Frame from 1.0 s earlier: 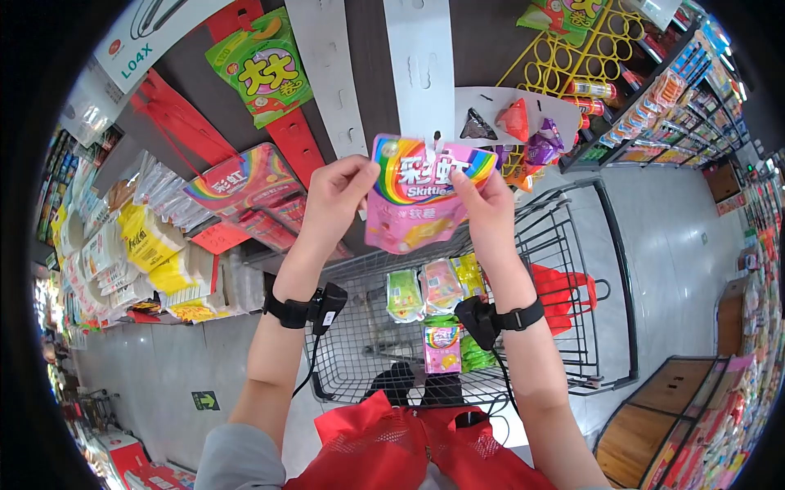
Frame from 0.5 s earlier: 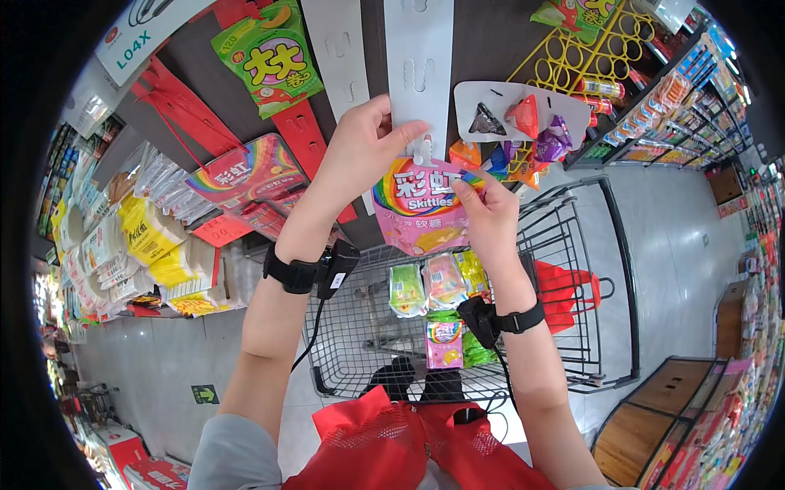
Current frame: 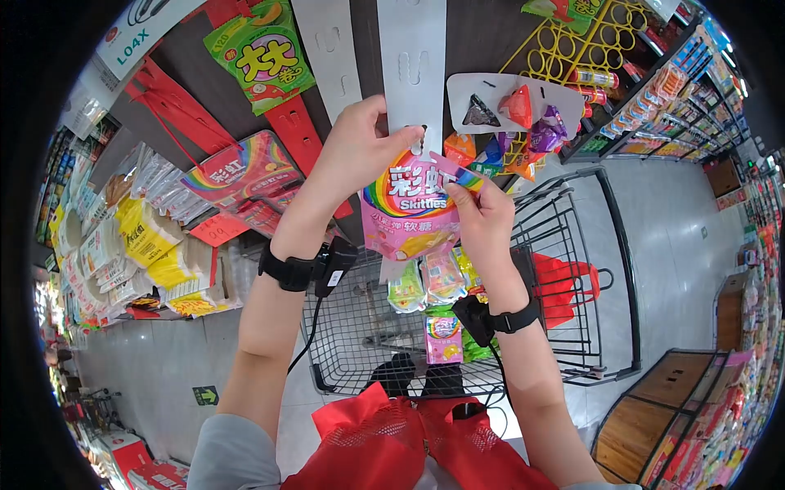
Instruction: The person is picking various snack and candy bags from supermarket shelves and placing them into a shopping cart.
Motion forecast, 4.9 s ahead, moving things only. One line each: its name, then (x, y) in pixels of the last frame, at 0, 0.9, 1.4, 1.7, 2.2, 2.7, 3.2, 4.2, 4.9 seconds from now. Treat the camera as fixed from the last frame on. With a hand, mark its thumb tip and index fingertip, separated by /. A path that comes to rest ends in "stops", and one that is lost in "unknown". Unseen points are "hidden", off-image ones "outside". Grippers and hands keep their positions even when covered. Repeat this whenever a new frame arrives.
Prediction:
pink Skittles candy bag: (415, 206) (438, 198) (443, 176) (456, 234) (452, 323) (449, 332) (444, 333) stops
green bubble gum bag: (261, 58) (261, 58) (261, 58) (261, 58) (261, 58) (261, 58) (261, 58) (261, 58) (309, 44)
white plastic hanging display strip: (413, 88) (429, 90) (435, 77) (395, 224) stops
left hand: (417, 128)/(411, 115) (405, 158)/(406, 127) (401, 200)/(429, 193) (399, 248)/(406, 243) (435, 330)/(442, 325) (435, 345)/(448, 340) (440, 353)/(456, 341) (267, 106)/(234, 98) (302, 66)/(283, 69)
right hand: (447, 184)/(454, 178) (476, 174)/(473, 168) (492, 137)/(484, 135) (487, 227)/(483, 224) (472, 324)/(472, 319) (464, 334)/(464, 334) (470, 326)/(467, 326) (436, 345)/(437, 343) (447, 344)/(446, 340)

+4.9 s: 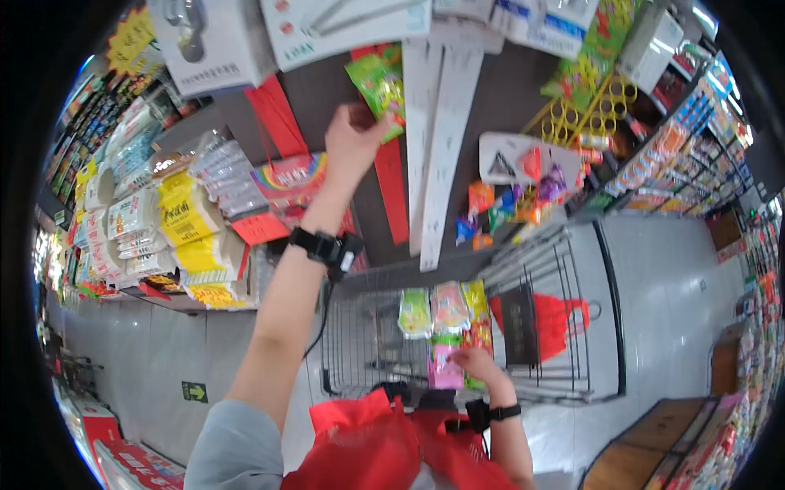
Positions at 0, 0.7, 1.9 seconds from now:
green bubble gum bag: (381, 89) (377, 126) (481, 364)
left hand: (388, 110)/(369, 107) (381, 143)/(372, 135) (470, 355)/(470, 347)
right hand: (454, 357)/(453, 354) (515, 360)/(510, 361) (529, 366)/(524, 364)

